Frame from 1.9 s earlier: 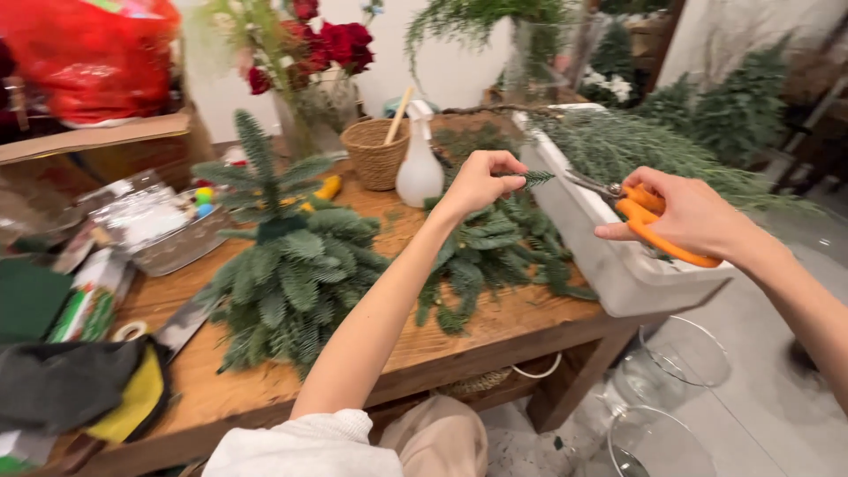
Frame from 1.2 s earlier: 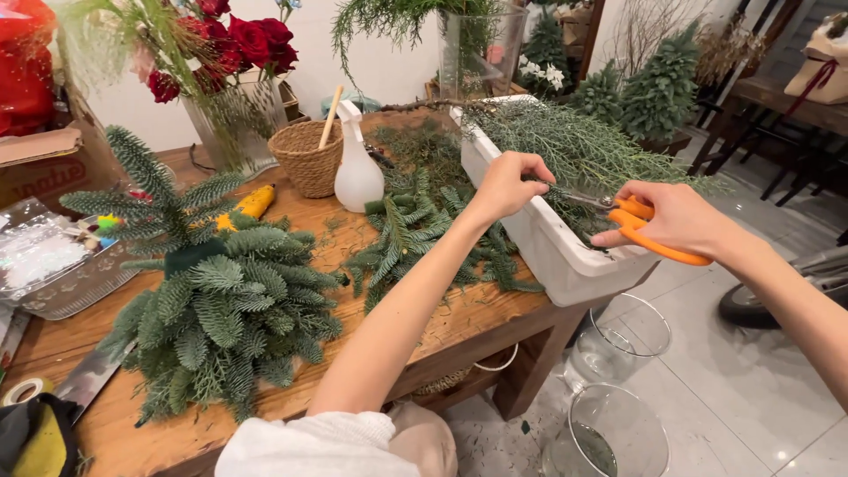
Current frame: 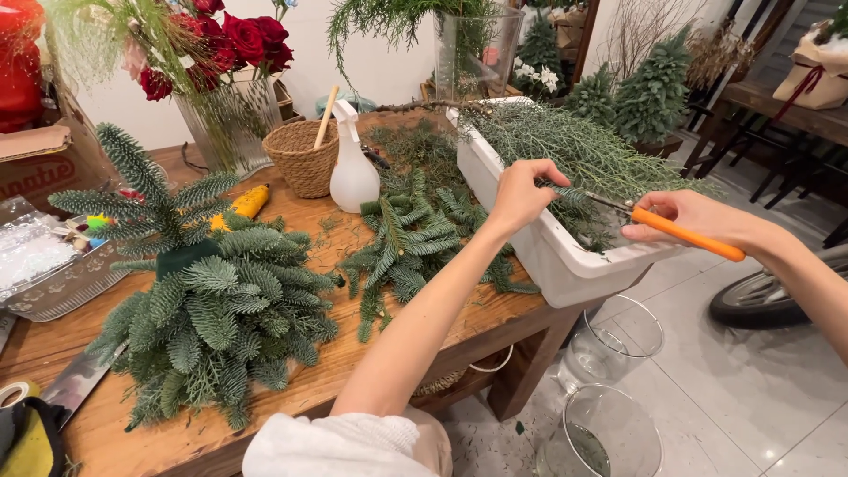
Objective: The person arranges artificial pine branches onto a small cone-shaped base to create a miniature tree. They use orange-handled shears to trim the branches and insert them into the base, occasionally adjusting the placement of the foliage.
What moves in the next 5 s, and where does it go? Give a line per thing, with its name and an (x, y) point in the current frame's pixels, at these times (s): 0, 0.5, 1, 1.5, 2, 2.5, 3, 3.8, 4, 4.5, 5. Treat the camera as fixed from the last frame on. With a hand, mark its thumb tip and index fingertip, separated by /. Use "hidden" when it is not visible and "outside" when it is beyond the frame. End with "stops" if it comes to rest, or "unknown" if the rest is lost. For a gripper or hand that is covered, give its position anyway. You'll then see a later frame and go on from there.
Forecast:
orange-handled shears: (649, 217) (641, 223) (480, 264) (374, 291) (268, 335) stops
miniature fir tree on foam base: (205, 294) (205, 294) (205, 294) (205, 294) (235, 286) (246, 282) (277, 285) (243, 294) (246, 291) stops
small fir sprig: (563, 193) (564, 197) (432, 198) outside (90, 340) (130, 320) (119, 370) (150, 310) (159, 307) (162, 311) (168, 304)
left hand: (553, 195)/(569, 187) (554, 198)/(568, 191) (438, 206)/(441, 180) outside (76, 330)/(76, 350) (119, 321)/(125, 320) (108, 378)/(121, 380) (158, 313)/(159, 302) (170, 310)/(167, 304) (166, 309)/(164, 307) (180, 297)/(182, 299)

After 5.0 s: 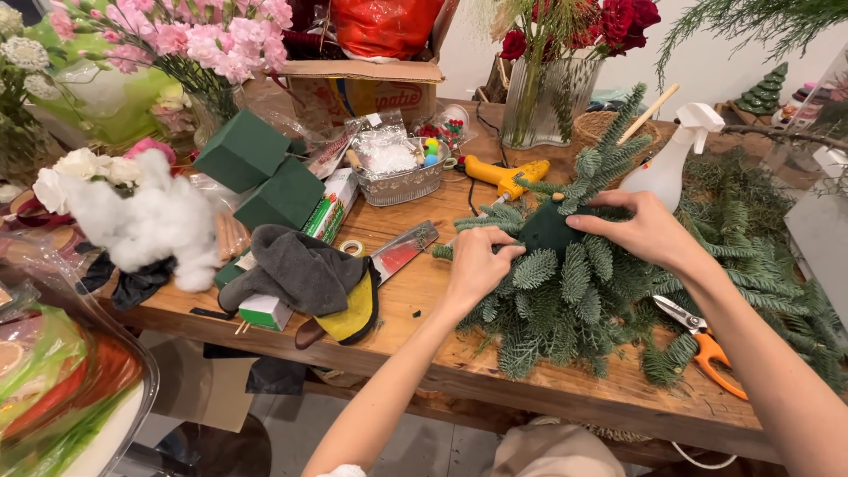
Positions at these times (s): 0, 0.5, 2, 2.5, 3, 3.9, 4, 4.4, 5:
orange-handled shears: (705, 341) (705, 341) (752, 352) outside outside outside outside outside outside
small feathery cypress sprig: hidden hidden hidden hidden hidden (832, 237) (825, 232) outside (777, 310)
large feathery cypress branch: (815, 138) (815, 138) (815, 138) (815, 138) outside outside outside stops
left hand: (523, 246)/(519, 247) (526, 246)/(523, 237) (765, 305)/(771, 301) outside outside outside outside outside (834, 287)/(799, 259)
right hand: (572, 220)/(589, 203) (566, 220)/(587, 206) (740, 373)/(745, 322) outside outside outside outside outside outside

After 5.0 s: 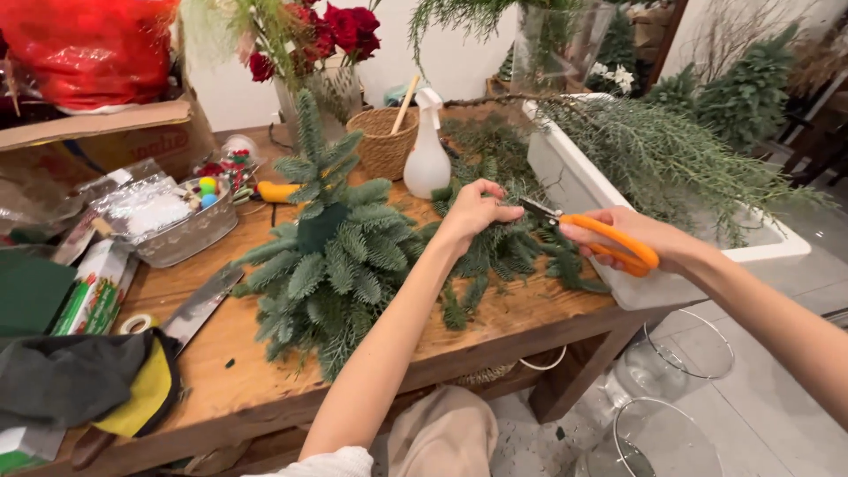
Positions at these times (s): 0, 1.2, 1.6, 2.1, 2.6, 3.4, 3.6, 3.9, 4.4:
orange-handled shears: (586, 231) (547, 296) (512, 297) stops
small feathery cypress sprig: (501, 238) (479, 270) (488, 266) (490, 265) (466, 277) (458, 283) (465, 263) (458, 258) (332, 259)
left hand: (521, 209)/(502, 195) (471, 267)/(469, 258) (477, 272)/(485, 260) (472, 273)/(479, 275) (467, 258)/(470, 260) (462, 250)/(470, 255) (466, 246)/(477, 253) (454, 256)/(446, 233) (323, 257)/(319, 248)
right hand: (556, 231)/(574, 250) (527, 310)/(542, 288) (506, 259)/(508, 261) (490, 242)/(492, 247) (485, 235)/(485, 256) (528, 236)/(520, 232) (494, 223)/(492, 225) (470, 233)/(467, 240) (338, 227)/(331, 232)

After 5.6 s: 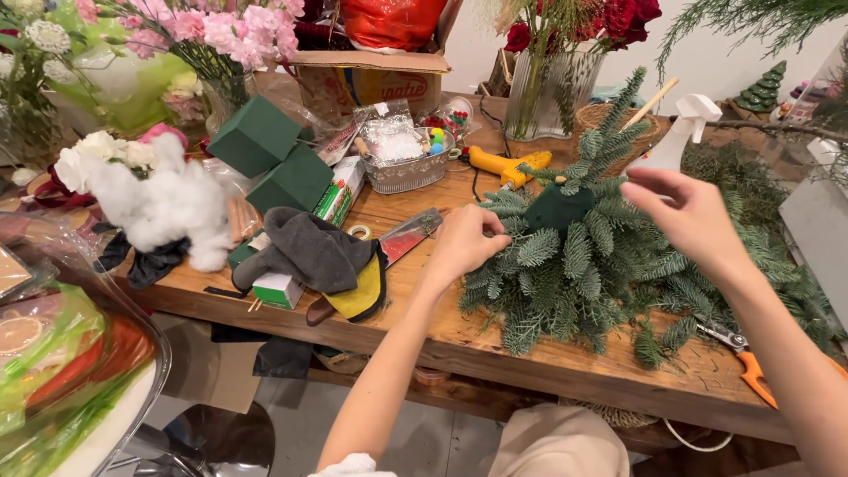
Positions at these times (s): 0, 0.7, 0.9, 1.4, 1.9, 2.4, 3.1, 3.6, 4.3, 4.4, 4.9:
small feathery cypress sprig: (501, 246) (505, 243) (505, 242) (519, 237) (515, 240) (526, 238) hidden hidden hidden hidden hidden
left hand: (509, 238)/(505, 244) (516, 242)/(513, 238) (517, 241)/(514, 237) (533, 232)/(531, 233) (526, 237)/(522, 237) (530, 232)/(529, 237) (475, 242)/(476, 238) (449, 275)/(444, 280) (433, 209)/(446, 225) (435, 206)/(446, 223) (494, 163)/(481, 171)
right hand: (625, 190)/(624, 173) (577, 202)/(599, 183) (579, 202)/(593, 191) (576, 203)/(590, 191) (574, 203)/(588, 191) (575, 203)/(590, 190) (721, 254)/(691, 245) (692, 255)/(664, 263) (678, 273)/(690, 282) (682, 275)/(691, 284) (757, 325)/(732, 315)

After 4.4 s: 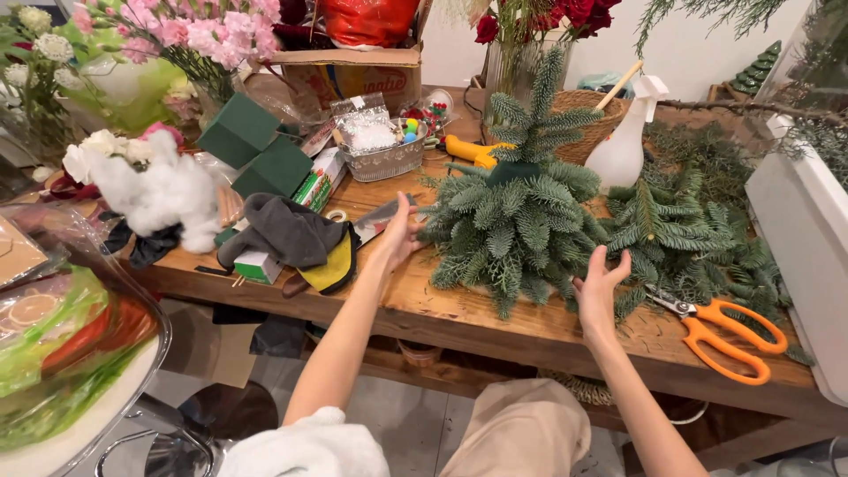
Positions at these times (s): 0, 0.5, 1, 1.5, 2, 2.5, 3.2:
left hand: (399, 190)/(417, 208) (435, 144)/(432, 154) (426, 162)/(423, 160) (443, 202)/(443, 198) (425, 178)/(425, 175) (448, 192)/(450, 188) (406, 166)/(414, 162)
right hand: (605, 241)/(626, 252) (678, 286)/(662, 279) (713, 352)/(721, 322) (704, 345)/(711, 318) (707, 341)/(717, 315) (707, 341)/(714, 318) (711, 340)/(721, 314)

